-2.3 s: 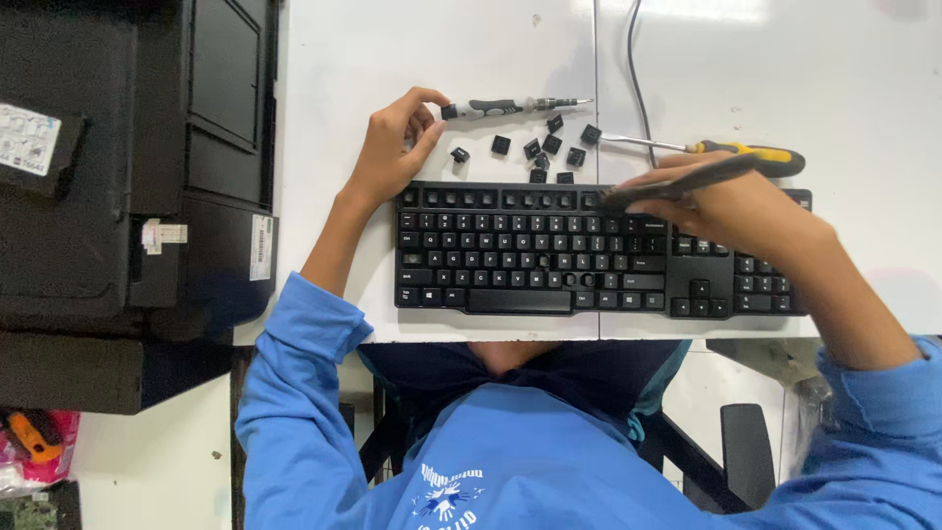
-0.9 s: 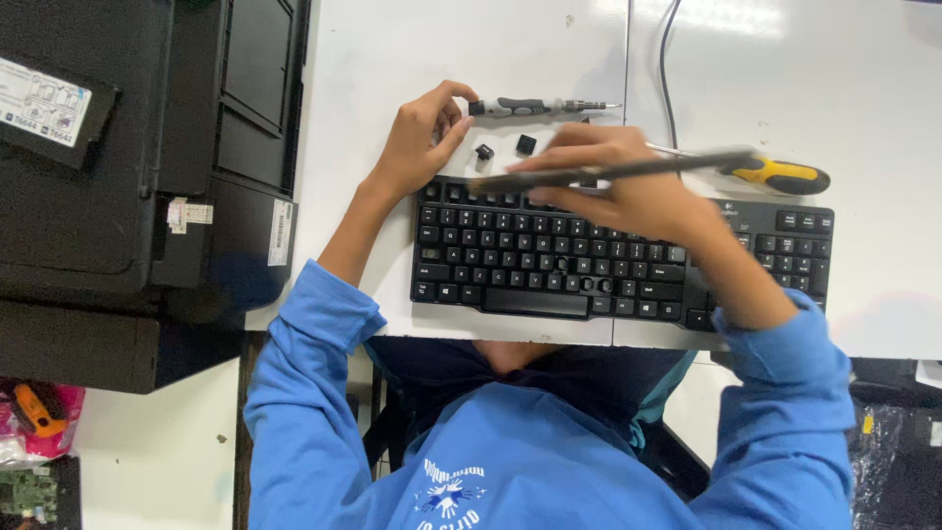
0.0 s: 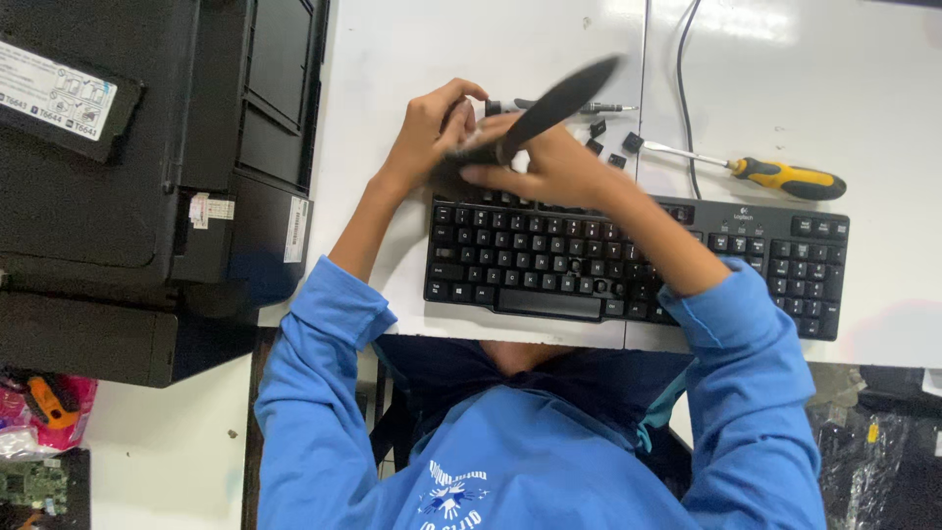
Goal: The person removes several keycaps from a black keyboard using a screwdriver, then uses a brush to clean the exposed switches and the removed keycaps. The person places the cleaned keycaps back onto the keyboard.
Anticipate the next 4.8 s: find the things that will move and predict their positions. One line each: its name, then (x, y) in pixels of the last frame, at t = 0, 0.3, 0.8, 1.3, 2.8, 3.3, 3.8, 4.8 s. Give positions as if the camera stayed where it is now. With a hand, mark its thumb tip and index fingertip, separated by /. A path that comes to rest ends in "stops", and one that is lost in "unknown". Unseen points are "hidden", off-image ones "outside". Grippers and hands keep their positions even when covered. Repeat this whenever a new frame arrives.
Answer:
black-handled paintbrush: (518, 132) (492, 148) (488, 182) (470, 192) (444, 219) (439, 228) (540, 204) (616, 198)
left hand: (462, 109)/(482, 104) (468, 106)/(484, 102) (455, 88)/(471, 91) (442, 180)/(448, 174) (440, 178)/(434, 185) (436, 173)/(433, 184) (439, 181)/(435, 182) (439, 182)/(435, 183)
right hand: (468, 176)/(455, 159) (458, 191)/(444, 166) (454, 197)/(436, 181) (458, 201)/(462, 185) (463, 189)/(445, 185) (457, 195)/(444, 188) (511, 191)/(507, 185) (576, 199)/(577, 186)

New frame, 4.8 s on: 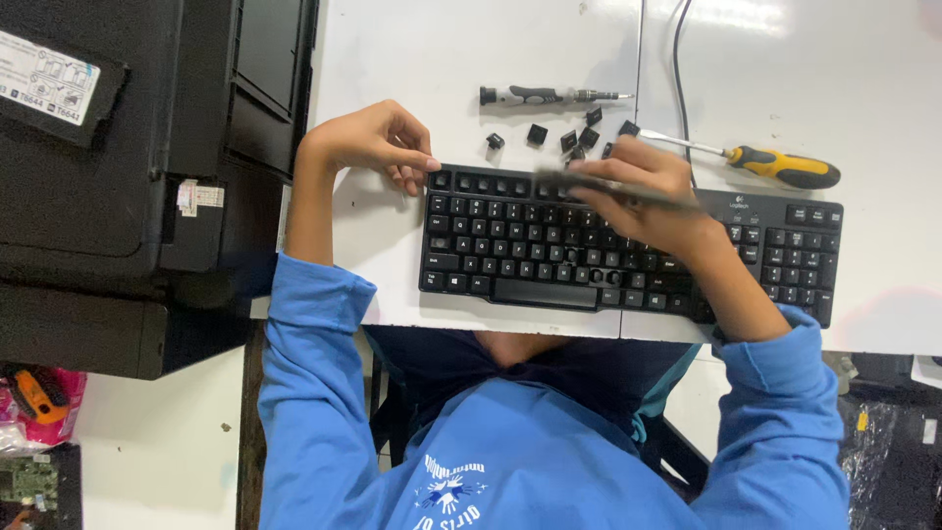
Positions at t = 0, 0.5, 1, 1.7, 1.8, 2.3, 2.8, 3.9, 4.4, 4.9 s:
black-handled paintbrush: (615, 188) (623, 208) (670, 183) (723, 235) (710, 243) (798, 221) (753, 210) (733, 152) (699, 172) (656, 193)
black keycap: (495, 141) (495, 141) (495, 141) (495, 141) (495, 141) (495, 141) (495, 141) (537, 94) (548, 106) hidden
left hand: (437, 173)/(433, 174) (439, 182)/(435, 176) (438, 181)/(428, 179) (438, 181)/(434, 174) (439, 180)/(434, 174) (443, 182)/(432, 180) (443, 176)/(436, 179) (532, 92)/(556, 66) (543, 97)/(566, 82) (568, 126)/(582, 108)
right hand: (575, 190)/(576, 176) (606, 186)/(601, 176) (643, 211)/(635, 198) (692, 221)/(684, 210) (698, 221)/(687, 203) (772, 179)/(773, 161) (730, 191)/(725, 170) (685, 123)/(721, 80) (651, 146)/(681, 97) (610, 166)/(632, 132)

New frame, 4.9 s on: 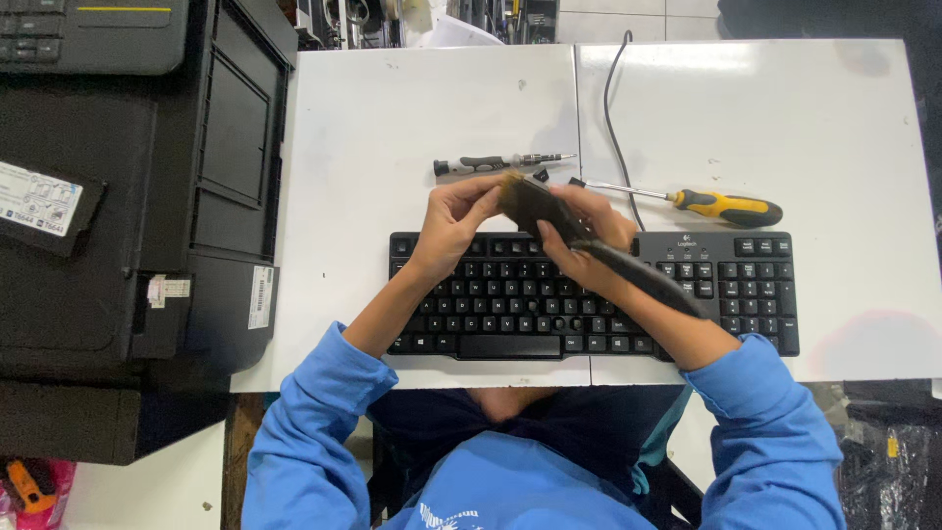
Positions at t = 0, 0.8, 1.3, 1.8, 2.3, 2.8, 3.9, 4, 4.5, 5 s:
black-handled paintbrush: (589, 243) (588, 243) (598, 240) (591, 246) (581, 259) (602, 259) (592, 254) (588, 256) (588, 269) (591, 265)
left hand: (505, 189)/(517, 172) (500, 190)/(502, 165) (510, 202)/(509, 180) (502, 195)/(502, 176) (507, 196)/(504, 171) (517, 219)/(515, 189) (499, 189)/(503, 172) (502, 196)/(505, 184) (508, 204)/(505, 186) (513, 208)/(511, 185)
right hand: (545, 221)/(557, 191) (539, 219)/(551, 185) (555, 214)/(565, 179) (544, 222)/(554, 189) (540, 222)/(537, 204) (560, 224)/(568, 191) (544, 228)/(561, 197) (538, 228)/(552, 199) (542, 238)/(552, 209) (552, 235)/(567, 209)

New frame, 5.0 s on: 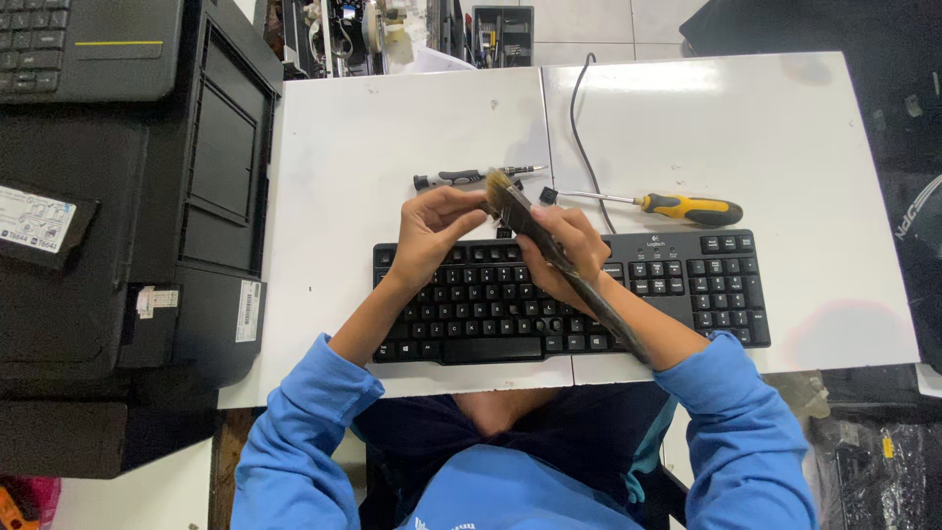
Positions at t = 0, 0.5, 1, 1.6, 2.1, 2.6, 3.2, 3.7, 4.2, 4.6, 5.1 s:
black-handled paintbrush: (559, 261) (574, 256) (573, 271) (563, 273) (580, 273) (572, 280) (582, 278) (589, 266) (584, 262) (582, 265) (570, 267)
left hand: (487, 214)/(484, 193) (497, 226)/(495, 190) (491, 232)/(494, 210) (494, 227)/(495, 202) (497, 240)/(498, 215) (497, 235)/(498, 213) (501, 243)/(502, 221) (500, 244)/(501, 219) (496, 232)/(494, 209) (495, 228)/(493, 204) (488, 225)/(489, 203)
right hand: (522, 234)/(533, 208) (514, 231)/(504, 187) (514, 238)/(506, 203) (504, 238)/(497, 203) (517, 240)/(514, 206) (508, 242)/(504, 209) (519, 236)/(518, 200) (536, 228)/(541, 188) (519, 232)/(518, 193) (525, 230)/(530, 191) (512, 235)/(509, 200)

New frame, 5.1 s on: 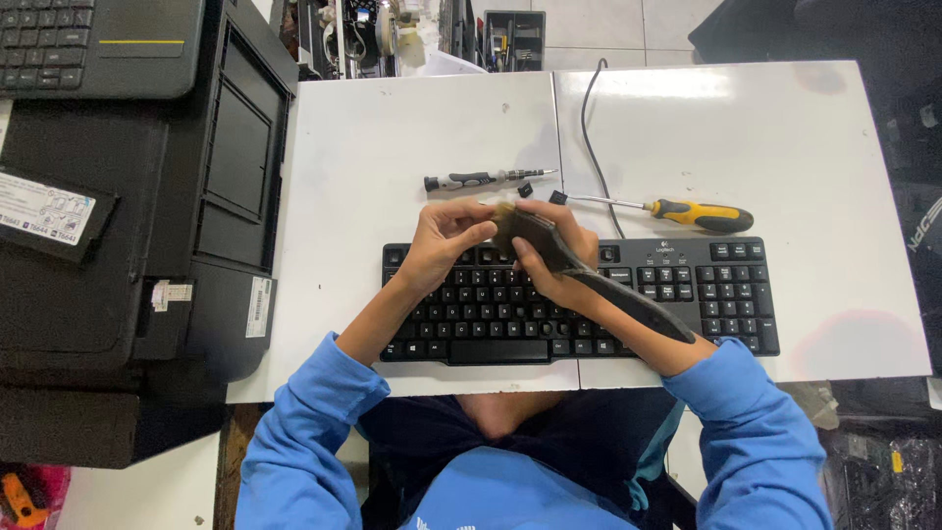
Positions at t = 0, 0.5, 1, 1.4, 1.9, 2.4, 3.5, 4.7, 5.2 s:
black-handled paintbrush: (577, 271) (591, 265) (581, 268) (579, 262) (576, 278) (574, 265) (580, 270) (597, 266) (608, 272)
right hand: (520, 238)/(518, 203) (536, 226)/(544, 189) (523, 229)/(532, 193) (526, 218)/(525, 183) (511, 245)/(510, 212) (515, 223)/(516, 193) (528, 221)/(535, 192) (531, 221)/(536, 195) (538, 238)/(538, 209)

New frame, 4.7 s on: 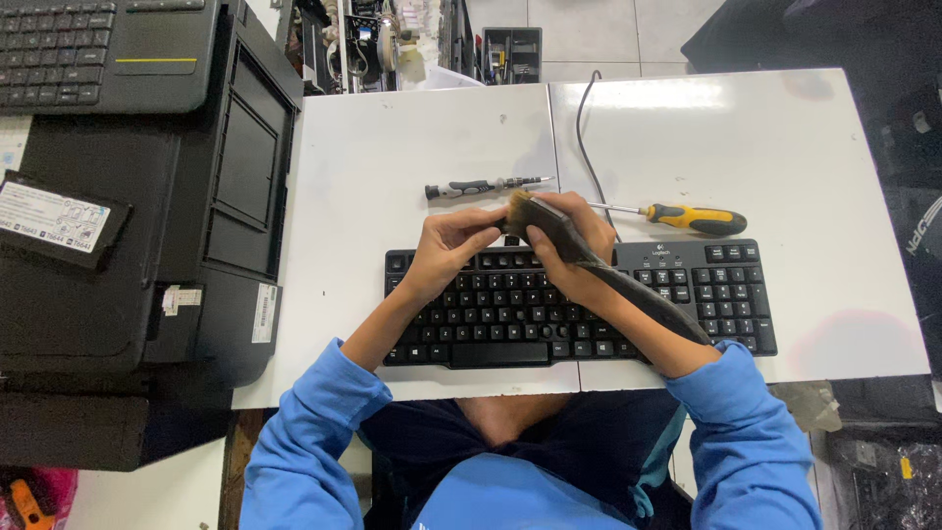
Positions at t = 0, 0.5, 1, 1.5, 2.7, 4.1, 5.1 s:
black-handled paintbrush: (593, 264) (604, 269) (594, 274) (643, 200) (605, 165) (594, 169) (594, 169)
black keycap: (503, 225) (502, 225) hidden hidden (476, 199) (388, 256) (382, 262)
left hand: (500, 232)/(505, 207) (500, 235)/(503, 211) (502, 245)/(505, 224) (483, 217)/(473, 209) (475, 201)/(476, 182) (387, 244)/(391, 249) (378, 256)/(385, 260)
right hand: (530, 223)/(534, 198) (536, 239)/(537, 212) (520, 242)/(517, 216) (582, 168)/(606, 130) (633, 162)/(604, 144) (394, 268)/(392, 252) (385, 267)/(389, 258)

